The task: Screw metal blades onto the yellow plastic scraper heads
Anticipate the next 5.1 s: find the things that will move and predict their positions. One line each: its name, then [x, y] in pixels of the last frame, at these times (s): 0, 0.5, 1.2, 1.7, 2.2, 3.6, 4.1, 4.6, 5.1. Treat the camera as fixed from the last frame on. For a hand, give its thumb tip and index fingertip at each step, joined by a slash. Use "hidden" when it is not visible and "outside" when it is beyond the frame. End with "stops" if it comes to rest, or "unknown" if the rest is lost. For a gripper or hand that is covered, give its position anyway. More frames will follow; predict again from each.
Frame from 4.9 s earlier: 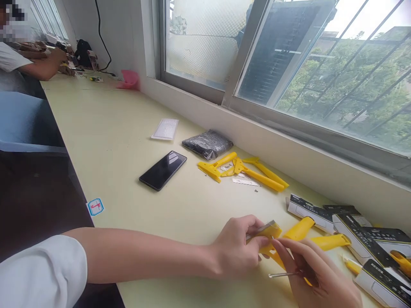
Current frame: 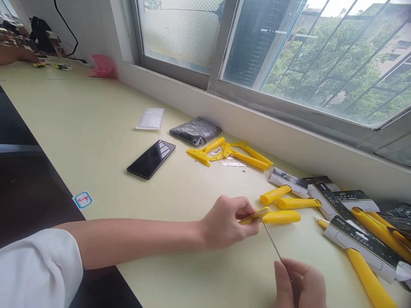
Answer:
yellow scraper with metal blade: [267, 217] [272, 223] [275, 225] [271, 217] [275, 220] [268, 217] [265, 211] [270, 219] [269, 224]
small screwdriver: hidden [283, 265] [272, 247] [264, 241] [280, 248] [271, 241] [268, 241] [270, 240] [266, 246]
left hand: [262, 224]/[252, 222] [265, 231]/[259, 227] [268, 231]/[257, 225] [263, 224]/[250, 218] [261, 226]/[248, 218] [260, 222]/[242, 214] [254, 203]/[247, 206] [261, 225]/[241, 215] [264, 224]/[243, 216]

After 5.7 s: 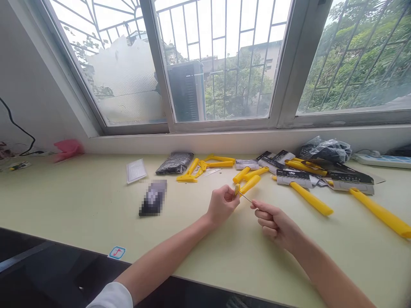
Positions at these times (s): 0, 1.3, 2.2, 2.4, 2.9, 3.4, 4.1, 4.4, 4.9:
yellow scraper with metal blade: [244, 188] [245, 187] [249, 189] [248, 188] [248, 194] [252, 190] [252, 194] [259, 194] [257, 190]
left hand: [243, 197]/[232, 199] [245, 200]/[237, 203] [244, 200]/[236, 204] [243, 201]/[237, 204] [245, 202]/[238, 205] [245, 203]/[240, 206] [246, 207]/[246, 209] [245, 204]/[247, 210] [241, 200]/[246, 208]
right hand: [252, 203]/[252, 199] [253, 204]/[249, 206] [253, 205]/[248, 207] [252, 206]/[247, 207] [249, 209]/[248, 211] [253, 205]/[248, 211] [250, 208]/[247, 207] [250, 208]/[245, 210] [251, 207]/[247, 207]

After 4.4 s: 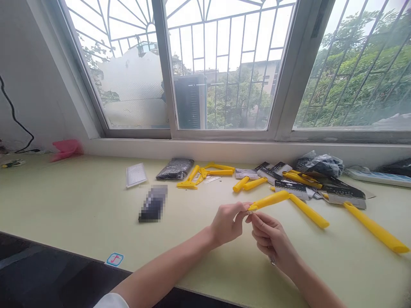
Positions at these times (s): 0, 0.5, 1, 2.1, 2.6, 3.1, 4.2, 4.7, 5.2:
yellow scraper with metal blade: [260, 204] [258, 199] [264, 201] [251, 206] [247, 200] [227, 183] [243, 199] [253, 207] [266, 221]
small screwdriver: [253, 215] [253, 215] hidden [351, 192] [328, 211] [302, 232] hidden hidden [273, 233]
folded cardboard packaging sleeve: hidden hidden hidden hidden hidden [271, 211] [265, 202] [264, 210] [262, 212]
left hand: [246, 213]/[249, 219] [243, 209]/[248, 217] [248, 215]/[252, 219] [244, 215]/[243, 214] [242, 203]/[239, 208] [223, 184]/[221, 191] [234, 196]/[232, 201] [244, 204]/[240, 209] [261, 221]/[262, 217]
right hand: [251, 217]/[245, 219] [252, 216]/[248, 216] [257, 215]/[251, 216] [332, 187]/[337, 189] unknown

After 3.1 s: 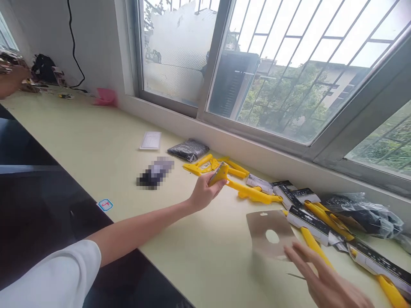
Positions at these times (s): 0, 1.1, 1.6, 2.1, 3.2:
yellow scraper with metal blade: [234, 184] [244, 208] [252, 222] [261, 245] [281, 241]
small screwdriver: [301, 277] hidden hidden [264, 260] hidden
folded cardboard packaging sleeve: [271, 235] [268, 222] [264, 231] [261, 232] [269, 221]
left hand: [230, 183]/[223, 189] [235, 200]/[231, 204] [244, 214]/[236, 216] [256, 241]/[259, 238] [242, 207]/[238, 218]
right hand: [315, 269]/[284, 247] [272, 227]/[271, 231] [264, 244]/[264, 243] [257, 245]/[252, 240] [284, 240]/[277, 219]

